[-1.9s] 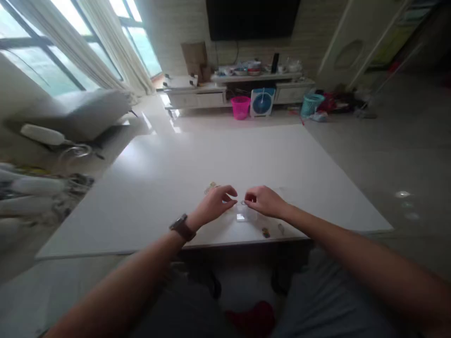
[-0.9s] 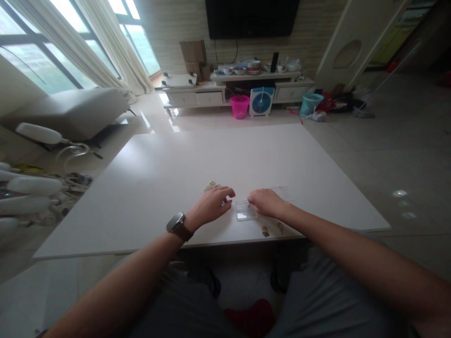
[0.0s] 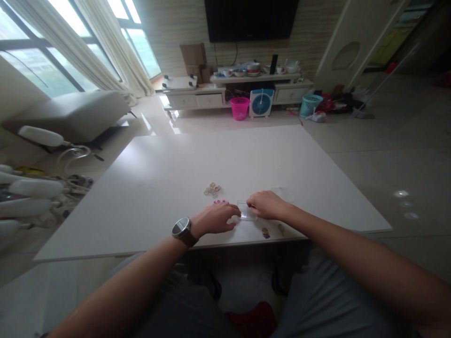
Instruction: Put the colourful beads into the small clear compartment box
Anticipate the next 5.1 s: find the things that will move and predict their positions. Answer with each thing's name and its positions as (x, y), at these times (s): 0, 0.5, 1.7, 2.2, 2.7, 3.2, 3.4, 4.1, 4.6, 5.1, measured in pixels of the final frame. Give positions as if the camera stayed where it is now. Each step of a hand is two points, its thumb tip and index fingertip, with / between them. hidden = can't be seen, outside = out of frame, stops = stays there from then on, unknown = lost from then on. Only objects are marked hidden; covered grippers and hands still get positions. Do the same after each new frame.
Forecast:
left hand: (233, 224)/(242, 219) (233, 224)/(242, 220) (235, 223)/(241, 221) (235, 223)/(241, 221) (235, 224)/(241, 222) (235, 224)/(241, 221) (235, 223)/(241, 221) (235, 223)/(241, 221) (235, 223)/(240, 222) (215, 193)/(218, 193)
right hand: (253, 208)/(253, 209) (251, 226)/(250, 226) (254, 248)/(255, 243) stops

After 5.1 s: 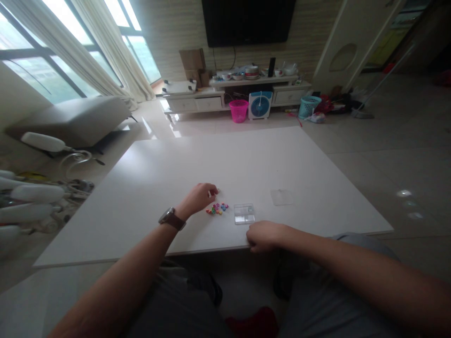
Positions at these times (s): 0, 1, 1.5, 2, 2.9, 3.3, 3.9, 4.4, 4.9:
small pale ring: hidden hidden hidden (210, 196) (240, 208) (249, 205) hidden hidden hidden
left hand: (214, 197)/(217, 197) (203, 197)/(204, 197) (204, 198)/(204, 201) (209, 196)/(209, 199) (238, 208)/(237, 210) (236, 224)/(241, 223) (233, 226)/(239, 225) (233, 226)/(239, 225) (221, 204)/(224, 205)
right hand: (254, 252)/(255, 247) (254, 251)/(255, 248) (254, 252)/(255, 247) (255, 252)/(255, 247) (243, 207)/(243, 211) (251, 206)/(251, 208) stops

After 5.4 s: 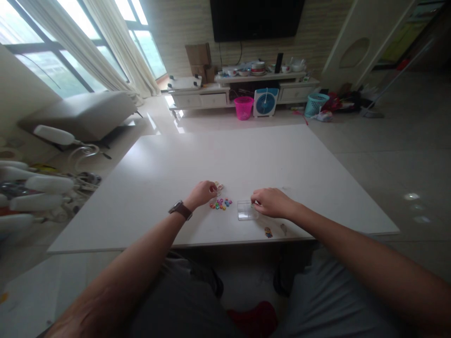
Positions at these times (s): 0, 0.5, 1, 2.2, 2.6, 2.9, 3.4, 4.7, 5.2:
thin wire ring: hidden hidden (228, 189) (242, 196) (242, 195) (243, 192) (245, 197) (243, 201) (241, 200)
left hand: (216, 193)/(217, 193) (216, 195)/(216, 197) (229, 189)/(226, 192) (238, 194)/(239, 192) (236, 195)/(237, 193) (235, 194)/(235, 193) (244, 199)/(244, 198) (246, 202)/(243, 201) (246, 202)/(241, 199)
right hand: (256, 204)/(256, 207) (256, 205)/(257, 208) (253, 204)/(253, 205) (248, 199)/(246, 203) (250, 197)/(249, 201) (251, 195)/(252, 200) (249, 198)/(250, 203) (250, 205)/(251, 205) (243, 204)/(242, 203)

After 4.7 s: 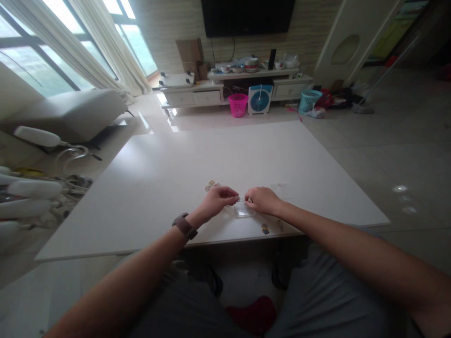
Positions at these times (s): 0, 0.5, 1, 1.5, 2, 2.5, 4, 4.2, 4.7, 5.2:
small metal ring: hidden hidden hidden hidden hidden hidden (212, 189) (227, 195) (238, 199) (238, 199)
left hand: (241, 200)/(238, 199) (241, 200)/(237, 197) (242, 201)/(237, 197) (239, 200)/(237, 196) (239, 198)/(237, 196) (204, 188)/(204, 187) (216, 188)/(213, 192) (229, 192)/(228, 196) (241, 201)/(237, 209) (241, 203)/(238, 210)
right hand: (246, 203)/(247, 202) (238, 202)/(238, 201) (240, 199)/(241, 200) (249, 201)/(249, 202) (251, 200)/(248, 200) (261, 200)/(251, 194) (249, 204)/(248, 199) (241, 200)/(244, 198) (240, 202)/(240, 201) (241, 200)/(242, 203)

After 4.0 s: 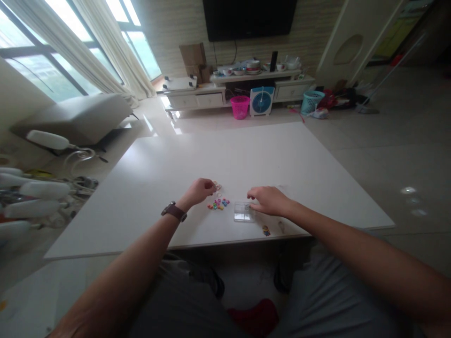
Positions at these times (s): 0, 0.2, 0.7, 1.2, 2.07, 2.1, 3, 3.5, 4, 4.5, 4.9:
small metal ring: (214, 191) (229, 196) (240, 201) (240, 201) hidden hidden hidden hidden hidden hidden hidden
small metal ring: hidden hidden hidden hidden hidden hidden hidden hidden (213, 194) (237, 200) (241, 199)
left hand: (217, 189)/(215, 193) (231, 194)/(229, 197) (243, 202)/(238, 210) (243, 204)/(239, 211) (230, 201)/(235, 200) (230, 201)/(235, 200) (206, 190)/(209, 189) (211, 193)/(212, 192) (213, 192)/(211, 197) (238, 202)/(235, 205) (238, 201)/(236, 203)
right hand: (251, 205)/(249, 200) (242, 201)/(245, 199) (242, 203)/(241, 203) (243, 202)/(243, 204) (251, 207)/(253, 207) (251, 207)/(253, 207) (253, 205)/(249, 203) (252, 206)/(249, 205) (252, 205)/(250, 205) (241, 202)/(240, 202) (245, 200)/(246, 202)

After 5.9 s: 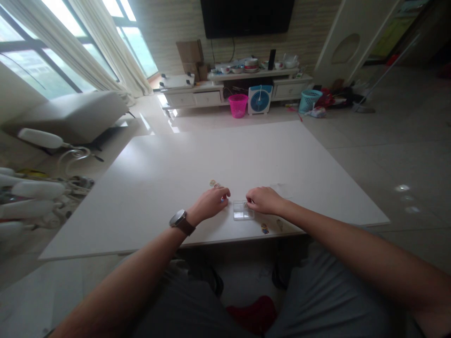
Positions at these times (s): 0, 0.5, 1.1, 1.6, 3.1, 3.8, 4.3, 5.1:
small reddish ring: hidden hidden hidden hidden hidden (214, 193) (215, 195) (237, 202)
left hand: (227, 200)/(229, 199) (227, 200)/(229, 200) (214, 188)/(216, 189) (212, 190)/(215, 188) (213, 190)/(212, 193) (216, 194)/(216, 196) (216, 194)/(213, 198) (238, 203)/(234, 208)
right hand: (248, 203)/(251, 204) (251, 203)/(249, 204) (251, 207)/(248, 209) (250, 205)/(249, 207) (250, 205)/(248, 207) (250, 205)/(249, 207) (250, 204)/(248, 206) (239, 205)/(239, 206)

